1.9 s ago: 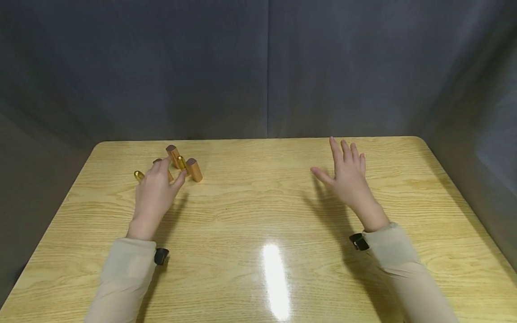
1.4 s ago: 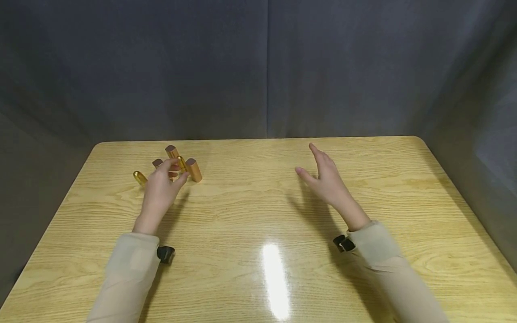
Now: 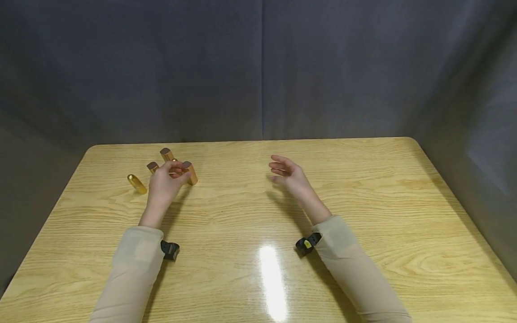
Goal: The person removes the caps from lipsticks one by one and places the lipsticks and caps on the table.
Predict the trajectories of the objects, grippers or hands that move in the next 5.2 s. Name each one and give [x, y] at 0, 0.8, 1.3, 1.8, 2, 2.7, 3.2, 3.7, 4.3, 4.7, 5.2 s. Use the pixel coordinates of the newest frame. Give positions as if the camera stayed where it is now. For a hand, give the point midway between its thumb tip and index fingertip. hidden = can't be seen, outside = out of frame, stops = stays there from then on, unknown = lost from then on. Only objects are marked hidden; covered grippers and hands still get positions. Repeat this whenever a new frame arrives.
rose-gold lipstick body: [192, 179] [195, 182] [207, 181] [221, 185] [226, 188] [238, 193] [236, 195] [237, 191] [240, 187] [245, 185] [247, 185]
rose-gold lipstick cap: [188, 168] [189, 169] [198, 166] [214, 169] [221, 171] [240, 176] [240, 176] [244, 173] [248, 170] [253, 167] [255, 167]
left hand: [191, 168] [192, 169] [202, 166] [217, 168] [224, 169] [241, 170] [241, 173] [244, 181] [245, 179] [249, 177] [252, 178]
right hand: [272, 167] [266, 169] [259, 166] [252, 164] [250, 165] [246, 167] [246, 170] [250, 169] [251, 166] [256, 163] [259, 163]

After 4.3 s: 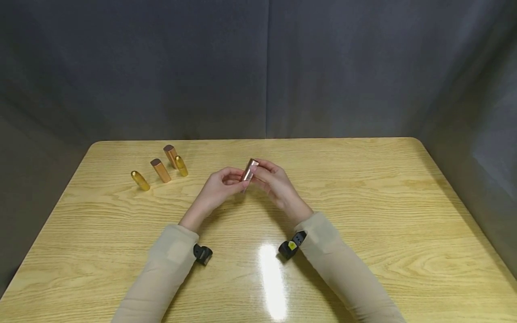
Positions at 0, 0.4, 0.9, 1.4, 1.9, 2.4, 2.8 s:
rose-gold lipstick body: [243, 185] [248, 183] [250, 183] [246, 183] [225, 176] [216, 174] [205, 172]
rose-gold lipstick cap: [251, 169] [256, 166] [259, 166] [288, 149] [295, 149] [299, 152] [304, 153]
left hand: [248, 177] [252, 175] [256, 177] [245, 186] [229, 178] [220, 176] [210, 172]
right hand: [254, 165] [260, 162] [263, 162] [288, 150] [296, 147] [300, 150] [303, 151]

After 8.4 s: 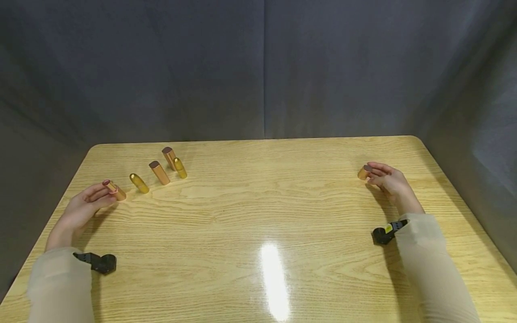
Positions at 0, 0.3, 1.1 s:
left hand: [125, 186] [111, 187] unknown

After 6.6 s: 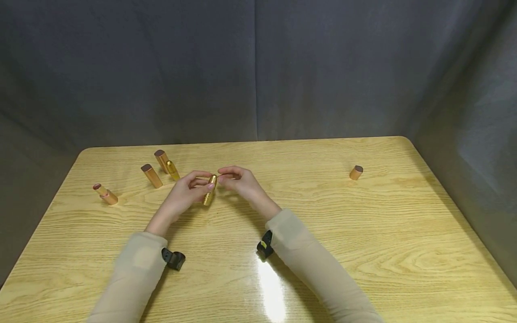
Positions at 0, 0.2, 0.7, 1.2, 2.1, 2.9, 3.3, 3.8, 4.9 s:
gold lipstick body: [208, 198] [210, 198] [216, 190] [220, 185] [236, 178] [226, 179] [217, 178] [199, 177] [147, 182]
gold bullet-shaped lipstick cap: [212, 181] [216, 181] [221, 178] [228, 172] [243, 167] [262, 155] [267, 154] [274, 155] [297, 152]
left hand: [216, 178] [219, 180] [224, 182] [228, 180] [238, 176] [228, 180] [220, 178] [204, 177] [157, 180]
right hand: [222, 175] [222, 176] [228, 172] [233, 170] [245, 167] [265, 155] [268, 153] [276, 154] [298, 152]

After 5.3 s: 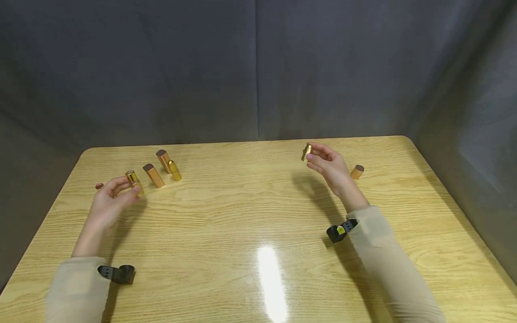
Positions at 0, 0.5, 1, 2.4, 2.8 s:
gold bullet-shaped lipstick cap: [306, 153] [315, 152] [323, 151] [358, 147] hidden
right hand: [307, 151] [315, 150] [322, 150] [355, 145] unknown

